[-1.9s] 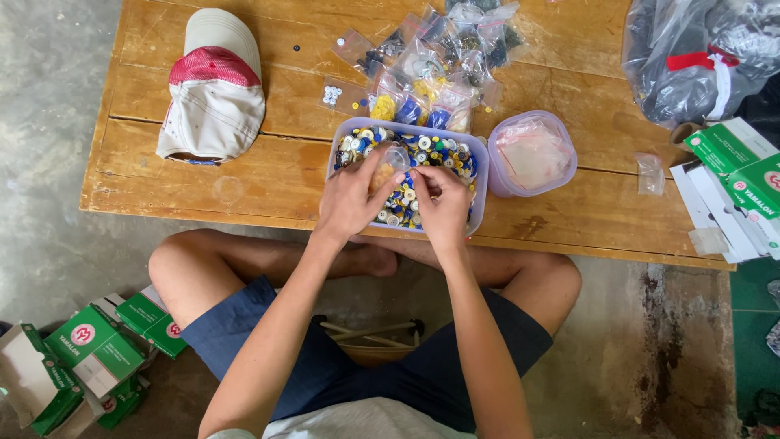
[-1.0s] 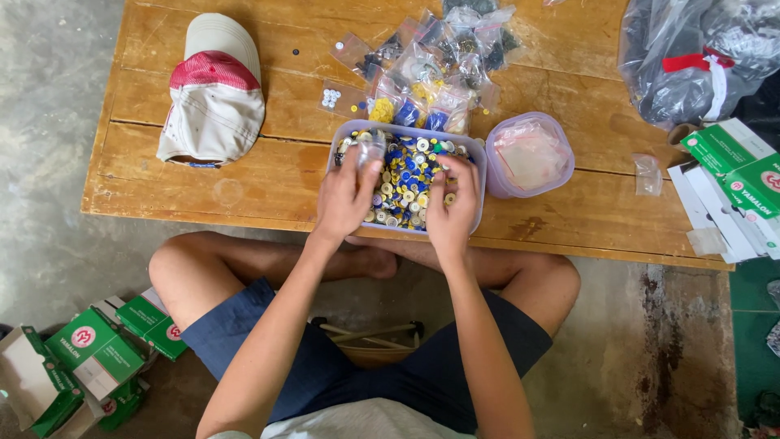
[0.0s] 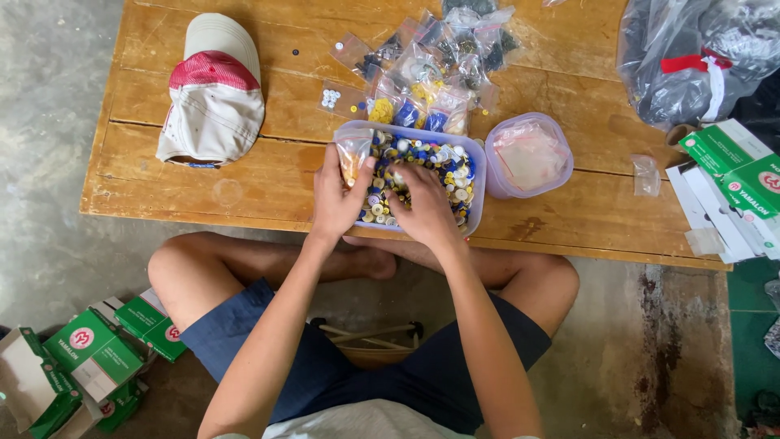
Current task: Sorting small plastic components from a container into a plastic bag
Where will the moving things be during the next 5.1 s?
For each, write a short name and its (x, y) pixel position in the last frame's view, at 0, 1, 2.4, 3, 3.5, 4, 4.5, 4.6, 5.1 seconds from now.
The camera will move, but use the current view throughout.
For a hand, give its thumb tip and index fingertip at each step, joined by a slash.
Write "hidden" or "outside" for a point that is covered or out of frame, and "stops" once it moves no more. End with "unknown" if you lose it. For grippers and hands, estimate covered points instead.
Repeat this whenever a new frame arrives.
small clear bag of orange buttons: (352, 157) (333, 156) (359, 154) (380, 177) (381, 178) (389, 178) (374, 162) (364, 155) (355, 155)
left hand: (371, 161)/(352, 168) (347, 165)/(327, 153) (367, 171)/(350, 134) (394, 192)/(383, 179) (389, 187)/(379, 186) (398, 190)/(395, 163) (389, 169)/(377, 151) (377, 165)/(364, 143) (362, 160)/(354, 141)
right hand: (387, 193)/(390, 166) (372, 204)/(376, 190) (392, 162)/(390, 152) (398, 186)/(397, 169) (394, 182)/(396, 173) (415, 171)/(418, 160) (428, 169)/(416, 164) (410, 177)/(397, 178) (390, 183)/(389, 170)

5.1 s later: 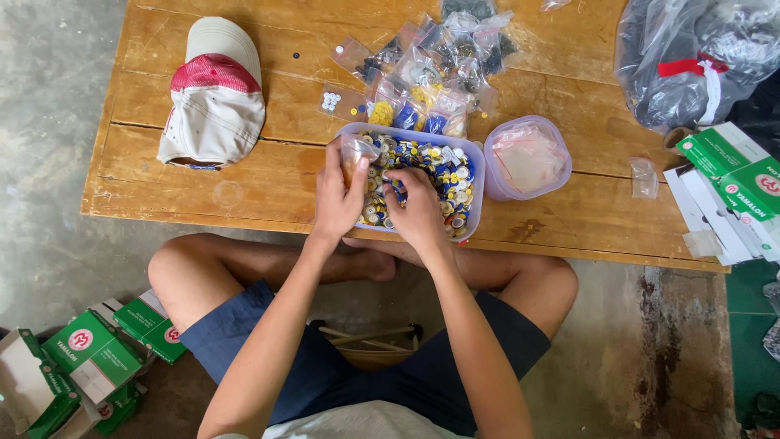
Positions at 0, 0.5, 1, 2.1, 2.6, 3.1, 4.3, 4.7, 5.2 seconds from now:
small clear bag of orange buttons: (355, 156) (349, 152) (383, 169) (332, 155) (338, 148) (341, 145) (365, 155) (374, 162) (384, 171)
small orange button: hidden hidden hidden hidden hidden hidden (386, 176) (395, 173) (418, 163)
left hand: (361, 161)/(354, 142) (359, 159)/(349, 143) (392, 179)/(379, 172) (328, 154)/(327, 137) (339, 157)/(341, 149) (348, 154)/(348, 157) (374, 160)/(363, 168) (378, 168)/(367, 180) (383, 174)/(380, 173)
right hand: (389, 184)/(389, 172) (373, 189)/(367, 182) (418, 162)/(415, 155) (371, 185)/(372, 171) (388, 179)/(396, 162) (389, 176)/(388, 161) (386, 176)/(386, 167) (396, 180)/(398, 166) (421, 167)/(421, 156)

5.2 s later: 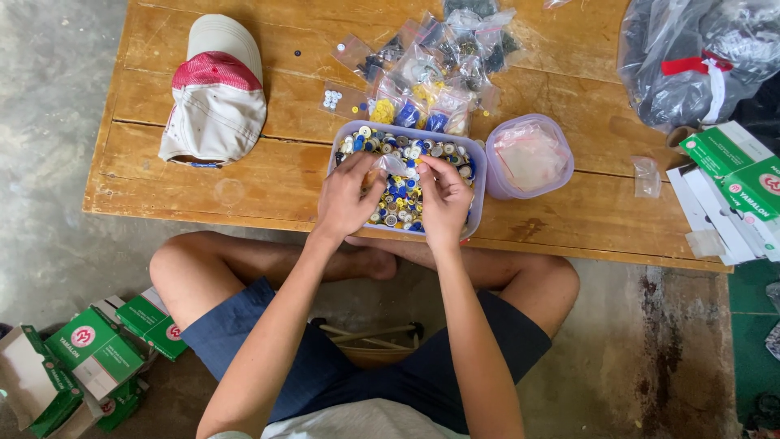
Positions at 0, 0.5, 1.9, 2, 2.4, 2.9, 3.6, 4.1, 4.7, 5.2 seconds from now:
small clear bag of orange buttons: (385, 169) (384, 168) (353, 143) (356, 142) (357, 147) (359, 147) (363, 151) (387, 166) stops
small orange button: hidden hidden hidden hidden hidden hidden (382, 175) (408, 163) stops
left hand: (384, 172)/(381, 171) (393, 175)/(382, 174) (353, 158)/(354, 138) (356, 160)/(355, 138) (359, 159)/(357, 140) (361, 160)/(359, 143) (365, 161)/(363, 141) (388, 176)/(392, 158) stops
right hand: (422, 166)/(422, 155) (409, 169)/(399, 156) (395, 185)/(390, 202) (404, 187)/(397, 188) (394, 193)/(397, 177) (383, 191)/(389, 181) (387, 174)/(384, 166) (411, 172)/(405, 161) stops

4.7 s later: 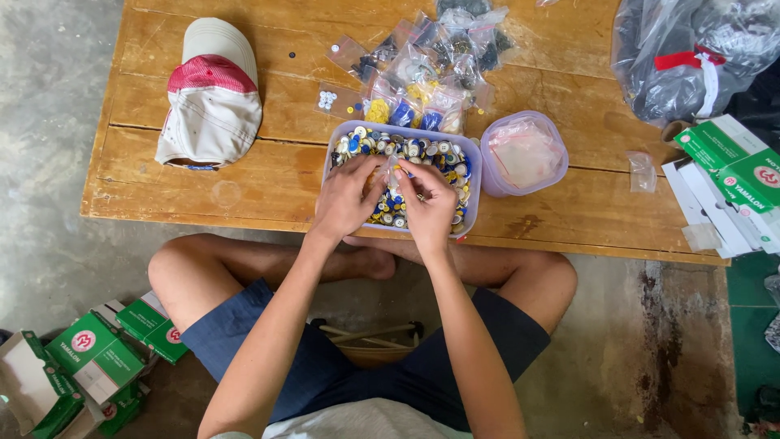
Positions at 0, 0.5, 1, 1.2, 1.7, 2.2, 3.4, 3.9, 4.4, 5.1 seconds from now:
small clear bag of orange buttons: (385, 173) (384, 170) (379, 162) (372, 156) (371, 155) (378, 160) (375, 157) (335, 161) (335, 153) (319, 139)
left hand: (385, 179)/(391, 164) (385, 178)/(388, 162) (382, 171)/(382, 154) (372, 167)/(370, 147) (377, 167)/(370, 146) (380, 168)/(380, 150) (375, 162)/(377, 150) (324, 161)/(320, 135) (330, 155)/(316, 132) (319, 147)/(321, 134)
right hand: (401, 173)/(400, 159) (405, 170)/(404, 156) (411, 168)/(408, 153) (415, 169)/(413, 153) (389, 187)/(393, 179) (388, 187)/(389, 182) (419, 170)/(419, 160) (360, 204)/(366, 223) (365, 185)/(381, 166) (339, 178)/(353, 137)

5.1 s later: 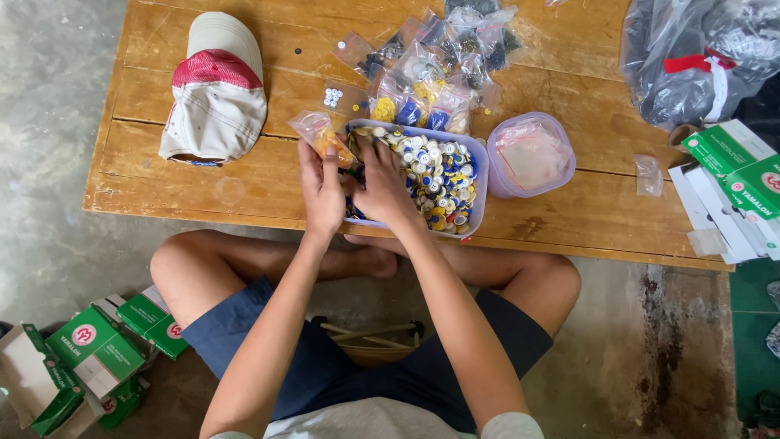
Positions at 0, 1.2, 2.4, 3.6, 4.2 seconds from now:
small clear bag of orange buttons: (324, 138) (330, 144) (346, 145) (367, 156) (367, 154)
left hand: (324, 146)/(326, 132) (317, 152)/(327, 130) (343, 149)/(351, 152) (371, 158)/(370, 156) (369, 160)/(369, 153)
right hand: (343, 177)/(358, 136) (404, 186)/(396, 168) (423, 200)/(451, 191) (379, 208)/(378, 205) (422, 179)/(416, 160)

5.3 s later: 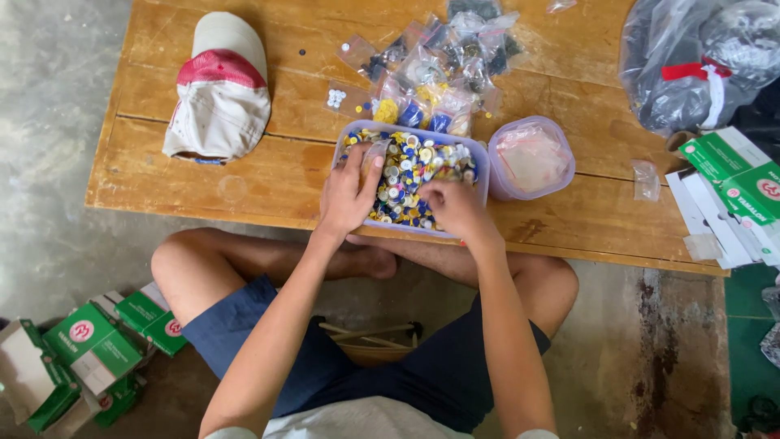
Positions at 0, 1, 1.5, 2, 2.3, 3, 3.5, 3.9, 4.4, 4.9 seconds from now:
right hand: (427, 195)/(417, 193) (434, 222)/(436, 210) (433, 198)/(426, 192) (435, 201)/(427, 196) (437, 218)/(433, 212) (431, 210)/(429, 203) (429, 213)/(426, 205) (425, 209)/(421, 204) (429, 201)/(424, 193) (428, 220)/(421, 214)

